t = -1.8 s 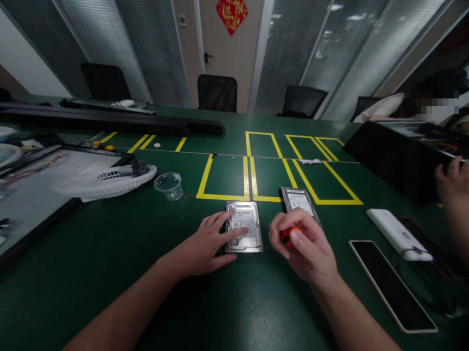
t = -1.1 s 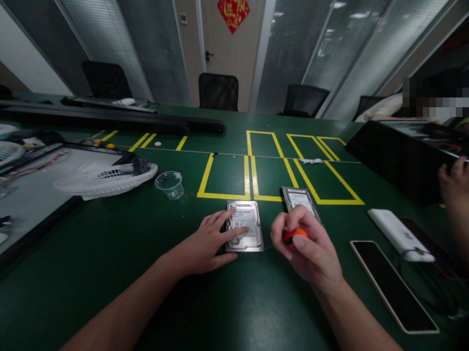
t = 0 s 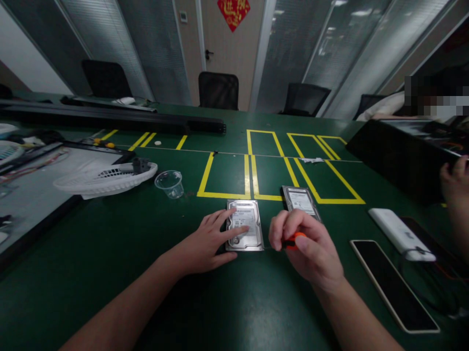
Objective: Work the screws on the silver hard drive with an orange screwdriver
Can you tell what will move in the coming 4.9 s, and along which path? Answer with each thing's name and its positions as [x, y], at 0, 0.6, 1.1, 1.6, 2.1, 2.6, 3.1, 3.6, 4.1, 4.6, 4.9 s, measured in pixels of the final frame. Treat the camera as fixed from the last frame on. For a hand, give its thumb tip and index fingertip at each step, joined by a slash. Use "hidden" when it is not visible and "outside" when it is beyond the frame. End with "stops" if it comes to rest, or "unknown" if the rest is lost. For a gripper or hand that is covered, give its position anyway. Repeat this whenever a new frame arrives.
orange and black screwdriver: [290, 242] [291, 239] [289, 236] [289, 239] [282, 234] [285, 233] [285, 232] [284, 235] [284, 237] [288, 234] [289, 235]
right hand: [297, 236]/[290, 240] [304, 230]/[289, 247] [307, 225]/[286, 234] [294, 233]/[292, 233] [298, 218]/[280, 223] [302, 213]/[278, 197] [302, 211]/[278, 195] [300, 217]/[274, 220] [296, 224]/[277, 225] [302, 221]/[287, 231] [297, 225]/[293, 228]

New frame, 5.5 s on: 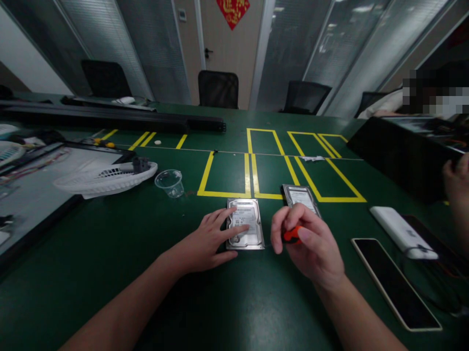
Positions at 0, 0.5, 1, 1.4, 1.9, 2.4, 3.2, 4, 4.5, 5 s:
left hand: [232, 253]/[250, 228] [234, 253]/[242, 211] [233, 253]/[243, 215] [235, 254]/[242, 213] [234, 253]/[245, 219] stops
right hand: [298, 229]/[290, 230] [298, 230]/[291, 233] [297, 231]/[289, 233] [296, 230]/[289, 234] [302, 221]/[287, 236] [303, 220]/[288, 234] [307, 220]/[288, 242] [305, 222]/[284, 242] [295, 232]/[286, 233] [297, 232]/[289, 237]

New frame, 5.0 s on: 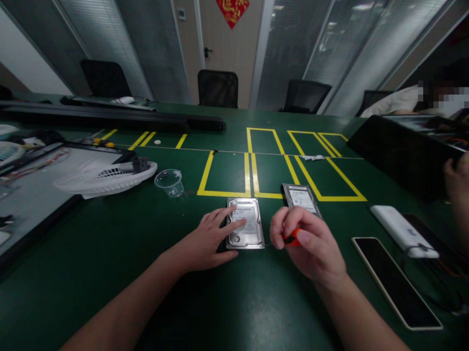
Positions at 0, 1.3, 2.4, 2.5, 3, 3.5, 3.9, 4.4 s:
right hand: [297, 231]/[289, 237] [304, 227]/[283, 241] [298, 236]/[288, 238] [296, 238]/[291, 236] [300, 229]/[283, 244] [299, 230]/[290, 234] [295, 229]/[287, 236] [307, 217]/[287, 235]

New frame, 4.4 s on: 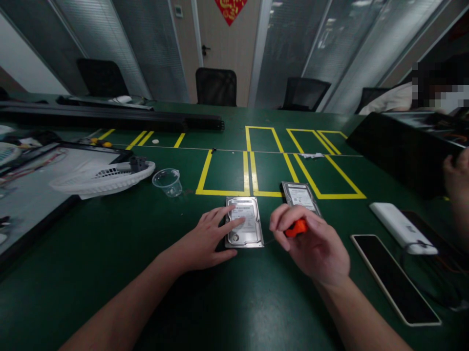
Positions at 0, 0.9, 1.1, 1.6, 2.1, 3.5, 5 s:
right hand: [305, 215]/[284, 233] [308, 219]/[290, 238] [299, 224]/[287, 242] [295, 226]/[290, 233] [297, 227]/[286, 241] [292, 234]/[294, 232] [303, 220]/[286, 241]

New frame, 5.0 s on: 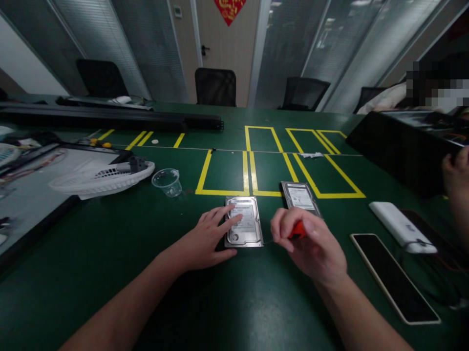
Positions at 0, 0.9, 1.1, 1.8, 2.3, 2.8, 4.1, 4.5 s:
right hand: [302, 219]/[285, 240] [300, 226]/[289, 239] [304, 223]/[285, 246] [300, 224]/[292, 233] [297, 230]/[288, 241] [304, 221]/[287, 235] [295, 228]/[284, 243] [288, 235]/[290, 236]

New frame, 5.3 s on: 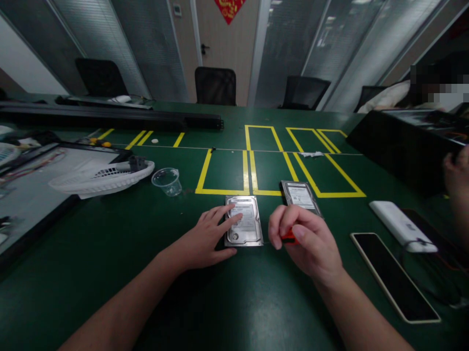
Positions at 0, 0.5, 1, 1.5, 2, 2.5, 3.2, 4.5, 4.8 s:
right hand: [292, 226]/[285, 238] [288, 232]/[289, 234] [304, 219]/[292, 255] [293, 228]/[289, 236] [299, 227]/[291, 238] [298, 226]/[287, 247] [291, 227]/[293, 235] [294, 231]/[290, 235] [296, 223]/[286, 233]

